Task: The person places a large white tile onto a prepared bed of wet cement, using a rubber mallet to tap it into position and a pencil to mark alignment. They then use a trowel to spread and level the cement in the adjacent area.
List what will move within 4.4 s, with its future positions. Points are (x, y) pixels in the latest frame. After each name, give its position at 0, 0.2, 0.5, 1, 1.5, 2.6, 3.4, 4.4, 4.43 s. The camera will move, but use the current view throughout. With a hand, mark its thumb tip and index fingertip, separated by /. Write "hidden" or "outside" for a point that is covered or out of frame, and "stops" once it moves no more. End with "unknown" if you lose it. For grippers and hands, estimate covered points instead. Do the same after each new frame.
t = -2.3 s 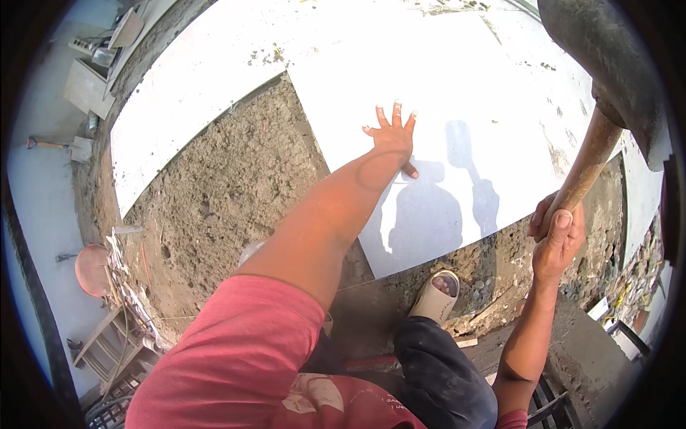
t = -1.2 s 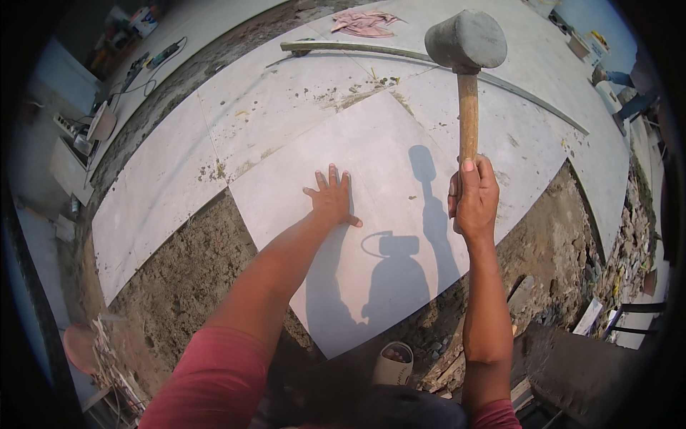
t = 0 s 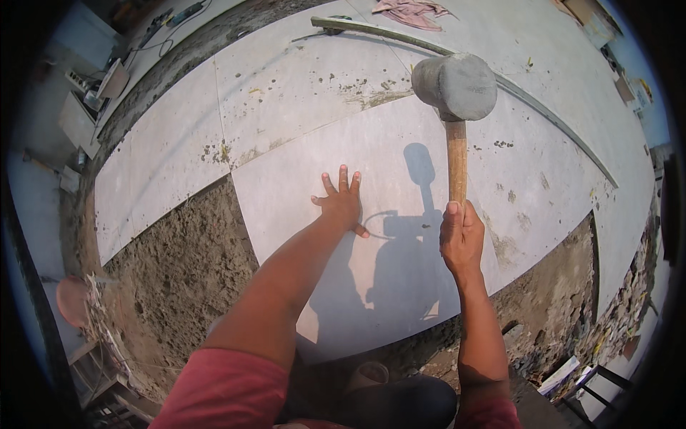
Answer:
rubber mallet with wooden handle: (456, 110) (428, 161) (420, 171) (458, 105) (440, 152) (492, 129) (504, 201) (433, 201) (413, 201)
right hand: (447, 203)/(442, 226) (437, 220)/(441, 235) (437, 225)/(441, 239) (444, 191)/(440, 212) (436, 204)/(445, 224) (470, 200)/(460, 223) (466, 239)/(459, 245) (425, 258)/(425, 260) (425, 255)/(426, 261)

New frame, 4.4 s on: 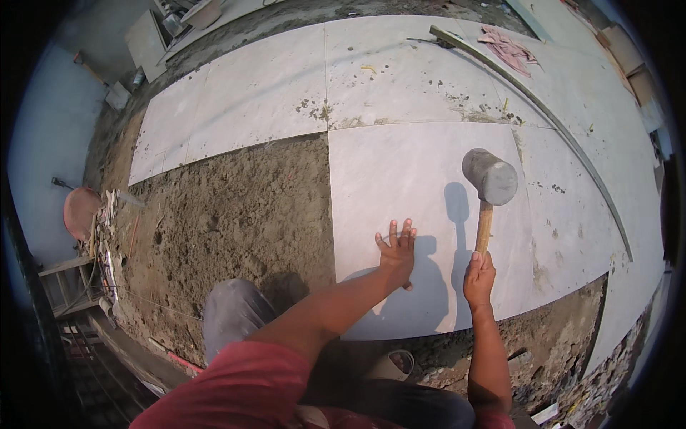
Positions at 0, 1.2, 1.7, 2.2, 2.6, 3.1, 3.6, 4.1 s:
rubber mallet with wooden handle: (488, 198) (464, 174) stops
yellow tile spacer: (506, 104) (506, 104) (506, 104) (506, 104) (495, 99) (495, 122) hidden hidden
yellow tile spacer: (369, 68) (369, 68) (369, 68) (369, 68) (369, 68) (369, 68) (369, 68) (346, 73)
left hand: (406, 288)/(407, 229) (393, 285)/(386, 233) (357, 155)/(326, 170) (359, 168)/(328, 178) unknown
right hand: (479, 250)/(474, 258) (485, 191)/(492, 195) (487, 202)/(492, 200) (500, 137)/(507, 137) (500, 109)/(502, 108) (503, 137)/(501, 133) (477, 120)/(472, 114) (355, 80)/(357, 79)

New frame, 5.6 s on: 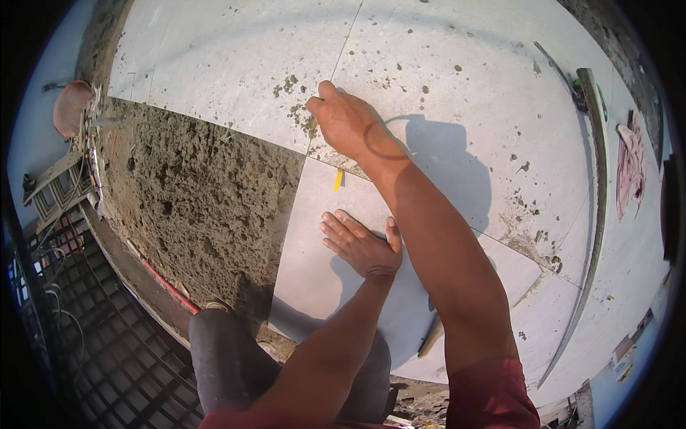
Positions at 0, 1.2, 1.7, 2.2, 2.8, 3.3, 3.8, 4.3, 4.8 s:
yellow tile spacer: (313, 122) (533, 270) (557, 262) (548, 272) (536, 283) (536, 283) (536, 283) hidden hidden
yellow tile spacer: hidden hidden hidden hidden (607, 67) (606, 66) (559, 294) (448, 365) (439, 364)
right hand: (324, 117)/(318, 113) (527, 274)/(526, 276) (557, 269)/(559, 268) (606, 135)/(606, 134) (601, 62)/(605, 67) (611, 76)/(610, 79) (556, 306)/(556, 304) (442, 373)/(443, 373) (429, 365)/(430, 365)

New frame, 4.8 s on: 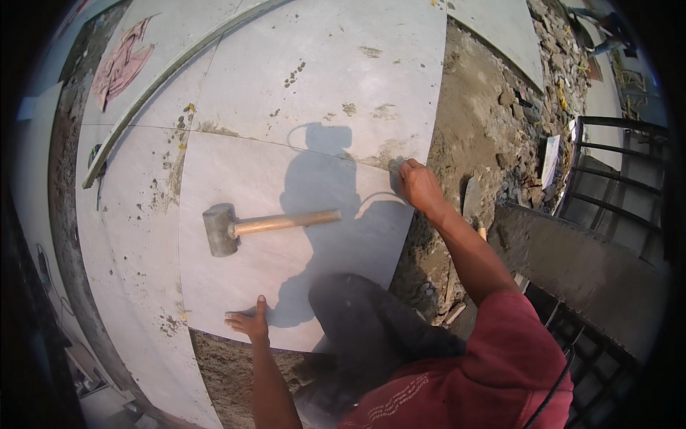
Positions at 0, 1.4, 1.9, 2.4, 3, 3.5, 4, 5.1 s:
yellow tile spacer: (398, 164) hidden (412, 173) (407, 170) (407, 169) (413, 169) (413, 169) (405, 160)
right hand: (401, 177)/(403, 174) (292, 298)/(291, 294) (411, 165)/(412, 162) (408, 163)/(408, 161) (408, 161)/(408, 159) (415, 170)/(418, 152) (342, 245)/(355, 219) (412, 156)/(413, 152)

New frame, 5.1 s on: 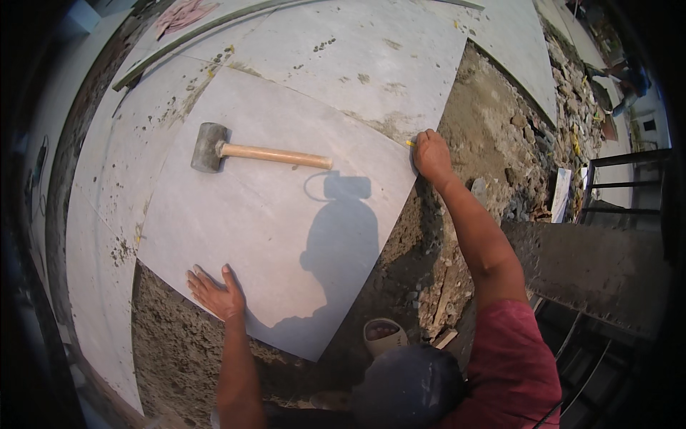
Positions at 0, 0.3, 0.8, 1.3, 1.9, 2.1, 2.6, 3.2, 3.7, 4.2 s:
rubber mallet with wooden handle: (226, 149) (226, 149) (226, 149) (226, 149) (226, 149) (224, 149) (269, 183) (243, 150) (264, 184) outside
right hand: (418, 146)/(420, 144) (416, 147)/(420, 147) (413, 139)/(413, 131) (413, 143)/(414, 142) (335, 159)/(338, 136) (296, 173)/(301, 156) (322, 227)/(329, 235) (316, 175)/(332, 209) (341, 203)/(359, 239) (277, 135)/(298, 144)

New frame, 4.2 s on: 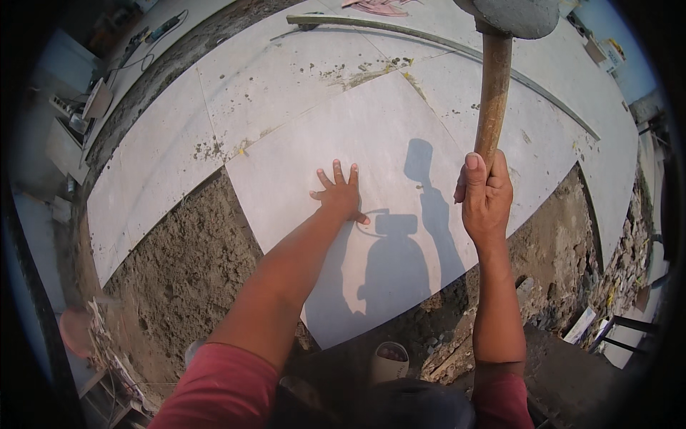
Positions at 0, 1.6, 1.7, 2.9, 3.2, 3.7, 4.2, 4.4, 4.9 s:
rubber mallet with wooden handle: (498, 38) (393, 136) (394, 121) (445, 141) (446, 191) (467, 153) (489, 245) (483, 230) (494, 222)
right hand: (466, 162)/(465, 176) (409, 175)/(414, 198) (409, 176)/(414, 201) (438, 227)/(435, 246) (439, 251)/(440, 265) (448, 256)/(445, 266) (460, 302)/(451, 307) (455, 291)/(450, 301) (461, 290)/(452, 296)

